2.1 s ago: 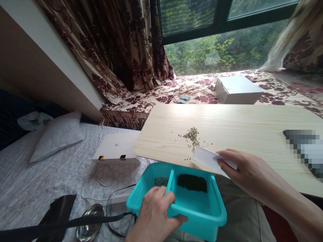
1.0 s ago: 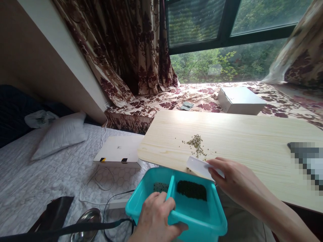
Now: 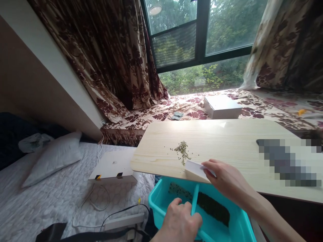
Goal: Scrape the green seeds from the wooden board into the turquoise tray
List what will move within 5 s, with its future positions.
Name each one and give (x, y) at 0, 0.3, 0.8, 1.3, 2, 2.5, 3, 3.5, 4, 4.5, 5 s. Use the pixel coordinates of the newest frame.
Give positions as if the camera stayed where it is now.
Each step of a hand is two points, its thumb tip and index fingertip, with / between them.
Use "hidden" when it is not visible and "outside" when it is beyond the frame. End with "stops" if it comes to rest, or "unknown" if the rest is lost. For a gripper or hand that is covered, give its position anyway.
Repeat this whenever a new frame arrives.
turquoise two-compartment tray: (200, 212) (201, 213) (175, 212) (173, 210) (172, 210) stops
white plastic scraper: (198, 171) (189, 173) (201, 163) (197, 160) (201, 167) (198, 166) (196, 164) (193, 164) (192, 163) (192, 164) (197, 166)
left hand: outside/(194, 226) outside/(195, 226) outside/(168, 227) (177, 235)/(165, 225) (174, 238)/(164, 224) (173, 237)/(164, 225) (172, 237)/(163, 225) (172, 236)/(163, 224) stops
right hand: (207, 167)/(203, 171) (199, 171)/(196, 178) (207, 161)/(206, 165) (203, 158)/(204, 164) (207, 164)/(208, 170) (204, 163)/(204, 168) (201, 162)/(202, 167) (199, 161)/(199, 166) (198, 161)/(198, 165) (197, 161)/(197, 166) (203, 164)/(201, 166)

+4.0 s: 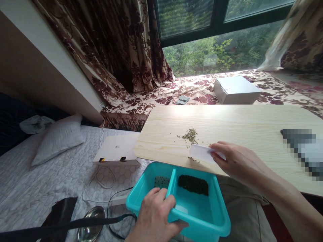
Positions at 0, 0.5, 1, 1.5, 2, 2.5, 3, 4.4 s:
turquoise two-compartment tray: (178, 198) (177, 198) (177, 197) (178, 197) (178, 198) (178, 198) (177, 197) (189, 201)
white plastic scraper: (204, 153) (205, 154) (211, 157) (213, 161) (210, 160) (213, 161) (210, 165) (233, 173)
left hand: (179, 221)/(171, 212) (179, 221)/(170, 212) (179, 219)/(171, 212) (179, 220)/(171, 212) (179, 219)/(171, 212) (179, 220)/(171, 212) (179, 220)/(170, 211) (198, 236)/(182, 215)
right hand: (213, 151)/(211, 155) (213, 152)/(211, 156) (220, 155)/(215, 157) (221, 157)/(217, 160) (219, 157)/(215, 160) (221, 159)/(218, 162) (217, 160)/(214, 164) (242, 171)/(234, 172)

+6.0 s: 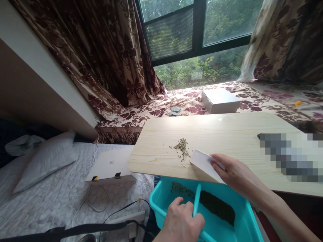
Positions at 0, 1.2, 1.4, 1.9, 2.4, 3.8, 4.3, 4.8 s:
turquoise two-compartment tray: (202, 212) (204, 213) (204, 213) (204, 213) (204, 212) hidden hidden (160, 205)
white plastic scraper: (206, 165) (202, 165) (199, 169) (193, 166) (196, 167) (204, 165) (191, 156) (185, 149)
right hand: (213, 160)/(210, 164) (207, 162)/(204, 165) (207, 165)/(204, 168) (200, 163)/(197, 166) (202, 162)/(198, 164) (210, 165)/(206, 163) (197, 154)/(192, 150) (193, 150)/(189, 148)

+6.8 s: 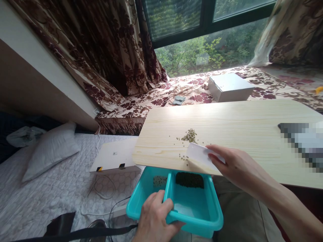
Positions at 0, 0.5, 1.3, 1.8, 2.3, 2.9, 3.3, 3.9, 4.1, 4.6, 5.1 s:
turquoise two-compartment tray: (175, 198) (175, 198) (173, 198) (165, 195) (181, 202) (177, 200) (176, 199) (174, 199) (182, 201) (214, 205) (209, 205)
white plastic scraper: (203, 155) (202, 155) (195, 155) (189, 163) (212, 156) (206, 156) (205, 156) (194, 167) (213, 175) (225, 151) (217, 147)
left hand: (173, 216)/(168, 213) (175, 216)/(168, 214) (172, 216)/(167, 214) (167, 213)/(160, 214) (182, 224)/(173, 219) (179, 220)/(170, 217) (177, 220)/(169, 216) (176, 219)/(168, 215) (192, 230)/(176, 218) (220, 218)/(205, 220) (215, 216)/(198, 221)
right hand: (210, 153)/(203, 151) (210, 154)/(202, 152) (202, 151)/(197, 149) (197, 159)/(189, 158) (218, 149)/(211, 145) (211, 148)/(204, 146) (210, 150)/(203, 147) (202, 162)/(194, 162) (221, 167)/(212, 167) (233, 143)/(224, 139) (223, 139)/(215, 137)

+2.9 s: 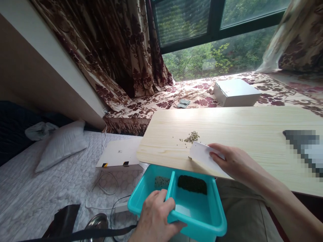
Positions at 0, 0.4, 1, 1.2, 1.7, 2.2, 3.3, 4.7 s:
turquoise two-compartment tray: (177, 198) (176, 198) (175, 198) (182, 201) (214, 207) (209, 205) (194, 205) (189, 203)
white plastic scraper: (208, 158) (207, 158) (196, 167) (213, 175) (227, 155) (219, 150) (219, 156) (211, 153)
left hand: (178, 218)/(170, 213) (176, 218)/(169, 212) (176, 217)/(168, 212) (191, 229)/(176, 215) (219, 220)/(205, 221) (214, 217)/(198, 221) (199, 235)/(187, 217) (193, 228)/(182, 215)
right hand: (212, 150)/(206, 148) (211, 152)/(205, 149) (203, 162)/(195, 162) (221, 168)/(212, 168) (235, 146)/(226, 143) (225, 142)/(217, 141) (224, 149)/(215, 148) (217, 147)/(209, 145)

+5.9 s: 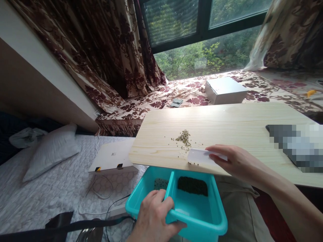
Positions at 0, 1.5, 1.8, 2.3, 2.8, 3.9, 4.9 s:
turquoise two-compartment tray: (177, 200) (173, 199) (163, 197) (165, 196) (170, 197) (213, 204) (173, 200)
white plastic scraper: (204, 158) (196, 159) (187, 155) (188, 151) (199, 164) (195, 153) (196, 136)
left hand: (177, 220)/(169, 213) (173, 219)/(165, 212) (165, 217)/(157, 210) (166, 215)/(159, 209) (174, 220)/(164, 211) outside/(206, 213) (175, 226)/(166, 213)
right hand: (212, 152)/(204, 151) (203, 156)/(195, 154) (194, 153)/(186, 151) (197, 150)/(189, 149) (206, 158)/(199, 158) (199, 147)/(196, 150) (201, 134)/(195, 135)

